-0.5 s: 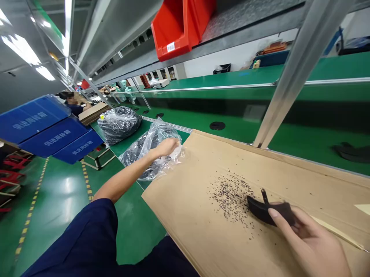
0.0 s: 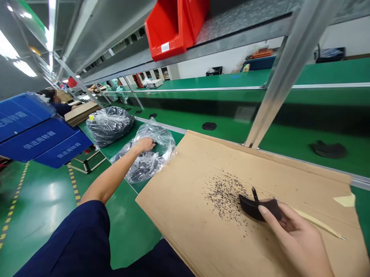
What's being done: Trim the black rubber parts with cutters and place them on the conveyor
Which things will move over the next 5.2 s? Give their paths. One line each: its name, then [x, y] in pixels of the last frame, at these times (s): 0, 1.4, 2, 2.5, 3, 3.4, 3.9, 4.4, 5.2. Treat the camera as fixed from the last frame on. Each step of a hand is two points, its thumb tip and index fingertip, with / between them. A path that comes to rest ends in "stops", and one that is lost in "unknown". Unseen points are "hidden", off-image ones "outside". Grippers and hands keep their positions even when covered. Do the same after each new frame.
curved black rubber part: [258, 208] [240, 213] [237, 220] [237, 221] [237, 222] [237, 221] [238, 216] [233, 226] [235, 216]
right hand: [257, 204]/[257, 201] [247, 216]/[245, 221] [246, 226]/[240, 216] [246, 228]/[238, 213] [246, 227]/[238, 216] [246, 227]/[237, 215] [245, 224]/[239, 215] [246, 224]/[246, 223] [247, 223]/[246, 221]

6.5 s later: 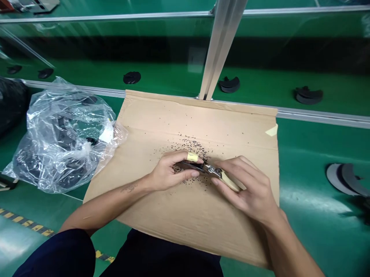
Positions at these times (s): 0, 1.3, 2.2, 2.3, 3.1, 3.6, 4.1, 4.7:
yellow-handled cutters: [223, 176] [225, 172] [223, 183] [216, 190] [223, 178] [224, 181] [227, 170] [225, 170]
curved black rubber part: [191, 167] [191, 173] [194, 168] [195, 171] [203, 179] [204, 182] [203, 180] [201, 179]
left hand: [201, 173]/[203, 163] [200, 174]/[208, 164] [198, 171]/[200, 164] [195, 169]/[203, 165] [197, 173]/[208, 169] [202, 181]/[212, 172] [198, 175]/[207, 170] [200, 175]/[202, 173]
right hand: [214, 176]/[212, 163] [220, 168]/[216, 163] [212, 176]/[210, 170] [211, 179]/[205, 176] [219, 169]/[214, 164] [223, 169]/[214, 167] [226, 164]/[220, 155] [223, 164]/[218, 156]

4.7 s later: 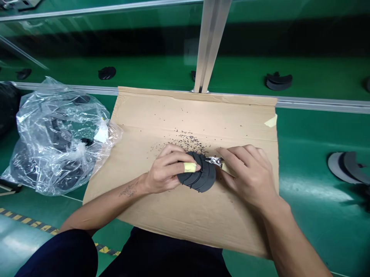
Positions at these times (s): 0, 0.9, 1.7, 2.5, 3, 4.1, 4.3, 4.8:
yellow-handled cutters: [221, 164] [219, 167] [220, 171] [205, 176] [203, 176] [225, 160] [237, 153] [240, 152]
curved black rubber part: [198, 174] [200, 177] [197, 173] [182, 162] [184, 165] [177, 155] [183, 153] [196, 172]
left hand: [196, 170]/[198, 168] [193, 172]/[207, 164] [192, 169]/[198, 168] [184, 153]/[189, 157] [186, 156]/[187, 157] [178, 146]/[184, 151] [184, 150]/[185, 147] [196, 172]/[196, 159]
right hand: [221, 159]/[215, 150] [220, 160]/[213, 154] [223, 161]/[216, 157] [204, 169]/[202, 161] [205, 168]/[202, 162] [220, 157]/[222, 155] [225, 151]/[235, 153] [209, 172]/[203, 166]

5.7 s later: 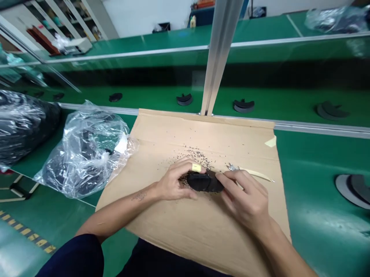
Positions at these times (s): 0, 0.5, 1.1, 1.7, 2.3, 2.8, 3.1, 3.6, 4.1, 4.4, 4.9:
clear plastic bag of black pieces: [88, 152] [88, 152] [88, 152] [88, 152] [92, 148] [74, 126] [93, 144] stops
curved black rubber part: [205, 182] [185, 119] [167, 110] [146, 100] stops
curved black rubber part: [184, 99] [184, 99] [186, 102] [205, 182] [208, 174] [210, 172] [207, 175] [205, 178] [204, 197] stops
small flat black rubber piece: hidden hidden hidden hidden hidden hidden [112, 131] [119, 125] [189, 176] [202, 194] [207, 194]
left hand: [201, 191]/[206, 174] [181, 116]/[179, 118] [181, 96]/[179, 95] [195, 182]/[195, 177] [98, 157]/[92, 163] [58, 128]/[62, 124] [113, 153]/[110, 156] [126, 128]/[127, 129] [194, 183]/[201, 164] [202, 191]/[215, 179] [200, 194]/[216, 184]
right hand: [225, 180]/[217, 179] [228, 176]/[219, 171] [230, 177]/[219, 174] [206, 186]/[202, 167] [210, 178]/[208, 173] [211, 176]/[210, 170] [210, 179]/[208, 172] [210, 179]/[207, 174] [207, 189]/[206, 190] [209, 190]/[205, 189] [207, 191]/[210, 197]

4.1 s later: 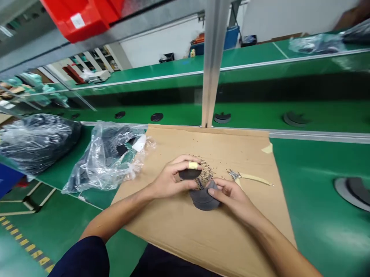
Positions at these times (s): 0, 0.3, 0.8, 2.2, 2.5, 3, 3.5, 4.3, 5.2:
yellow-handled cutters: [239, 177] [239, 177] [239, 177] [239, 177] [239, 177] [239, 177] [235, 182] [215, 188] [212, 191]
curved black rubber part: [205, 198] [207, 197] [208, 196] [202, 186] [198, 187] [195, 190] [190, 182] [189, 181] [189, 184]
small flat black rubber piece: [190, 174] [201, 190] [206, 191] hidden hidden hidden hidden hidden hidden
left hand: [195, 181]/[200, 167] [202, 192]/[213, 179] [202, 195]/[214, 185] [201, 187]/[202, 177] [201, 191]/[206, 178] [202, 196]/[204, 185] [197, 184]/[200, 175] [196, 187]/[198, 179] [198, 190]/[199, 182]
right hand: [206, 188]/[206, 192] [208, 189]/[206, 191] [207, 191]/[211, 198] [207, 188]/[203, 188] [207, 192]/[199, 186] [204, 195]/[196, 188] [229, 188]/[234, 170] [211, 191]/[208, 177] [211, 189]/[205, 179]

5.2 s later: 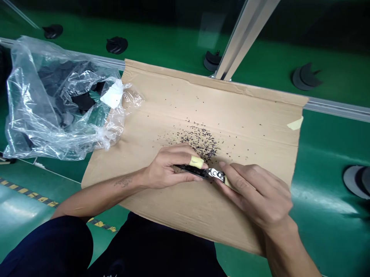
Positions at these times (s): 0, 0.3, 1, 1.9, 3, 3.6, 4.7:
yellow-handled cutters: [224, 179] [229, 174] [236, 167] [227, 175] [223, 180] [269, 151] [264, 155]
curved black rubber part: [194, 171] [190, 170] [192, 162] [204, 177] [203, 182] [189, 126] hidden
curved black rubber part: [212, 61] [212, 61] [212, 61] [212, 61] [212, 61] [212, 61] [193, 49]
left hand: [205, 178]/[208, 168] [204, 173]/[209, 163] [200, 166]/[203, 157] [201, 170]/[214, 164] [198, 177]/[207, 171] [172, 106]/[192, 116] [199, 35]/[193, 29]
right hand: [219, 172]/[217, 162] [222, 169]/[222, 161] [219, 169]/[225, 154] [223, 169]/[219, 158] [226, 172]/[216, 163] [253, 150]/[256, 145] [263, 152]/[263, 148]

